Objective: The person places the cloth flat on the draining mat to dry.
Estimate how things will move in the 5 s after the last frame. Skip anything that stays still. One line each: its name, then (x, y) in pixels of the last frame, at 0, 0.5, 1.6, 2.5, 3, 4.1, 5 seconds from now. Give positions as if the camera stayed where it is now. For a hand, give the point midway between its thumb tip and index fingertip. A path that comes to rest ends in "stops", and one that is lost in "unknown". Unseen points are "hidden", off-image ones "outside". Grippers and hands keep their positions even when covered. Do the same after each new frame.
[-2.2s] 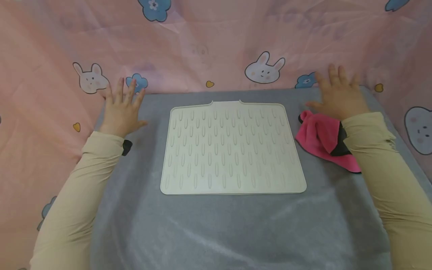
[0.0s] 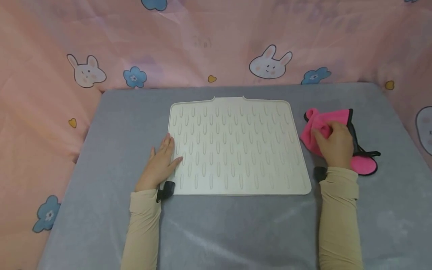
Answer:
pink cloth with black trim: (331, 135) (330, 134) (299, 134) (249, 125) (236, 129) (233, 148) (237, 148)
left hand: (184, 147) (183, 147) (183, 147) (183, 147) (183, 147) (183, 147) (209, 133)
right hand: (325, 128) (330, 126) (308, 112) (265, 94) (255, 101) (257, 142) (253, 121)

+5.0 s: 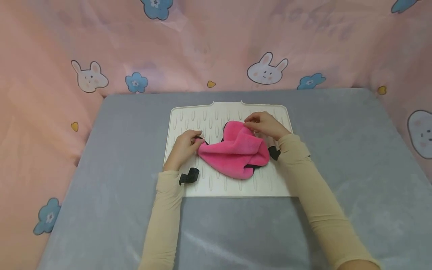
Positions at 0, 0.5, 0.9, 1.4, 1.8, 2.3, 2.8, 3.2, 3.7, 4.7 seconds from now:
pink cloth with black trim: (236, 150) (236, 151) (238, 148) (235, 145) (234, 148) (233, 149) (230, 146) (235, 147) (226, 144) (225, 130)
left hand: (209, 136) (204, 148) (199, 147) (200, 139) (198, 142) (193, 151) (190, 136) (201, 148) (188, 136) (186, 116)
right hand: (251, 124) (257, 130) (268, 129) (272, 128) (274, 126) (275, 133) (279, 133) (284, 131) (277, 137) (277, 118)

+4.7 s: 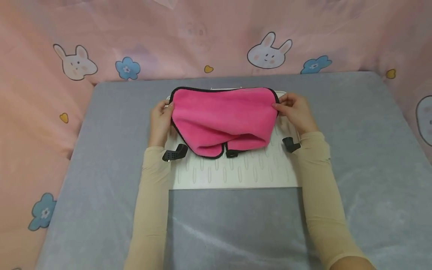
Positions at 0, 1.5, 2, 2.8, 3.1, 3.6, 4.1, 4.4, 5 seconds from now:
left hand: (182, 105) (187, 129) (194, 144) (184, 138) (185, 138) (191, 148) (187, 137) (192, 143) (185, 135)
right hand: (280, 106) (280, 116) (278, 136) (284, 126) (285, 126) (280, 144) (280, 130) (277, 139) (280, 126)

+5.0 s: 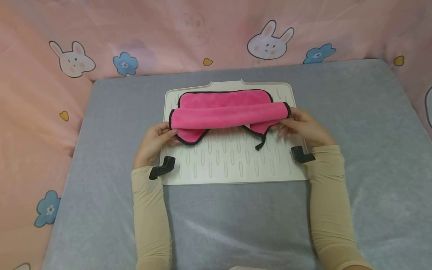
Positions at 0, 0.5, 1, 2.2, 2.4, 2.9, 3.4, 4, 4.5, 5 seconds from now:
pink cloth with black trim: (228, 114) (227, 118) (227, 123) (229, 130) stops
left hand: (185, 131) (184, 132) (183, 136) (185, 156) (185, 156) (184, 155) (189, 124) (187, 107) (186, 107) (188, 141)
right hand: (282, 120) (282, 118) (281, 143) (289, 160) (289, 161) (291, 163) (282, 120) (277, 102) (277, 101) (284, 131)

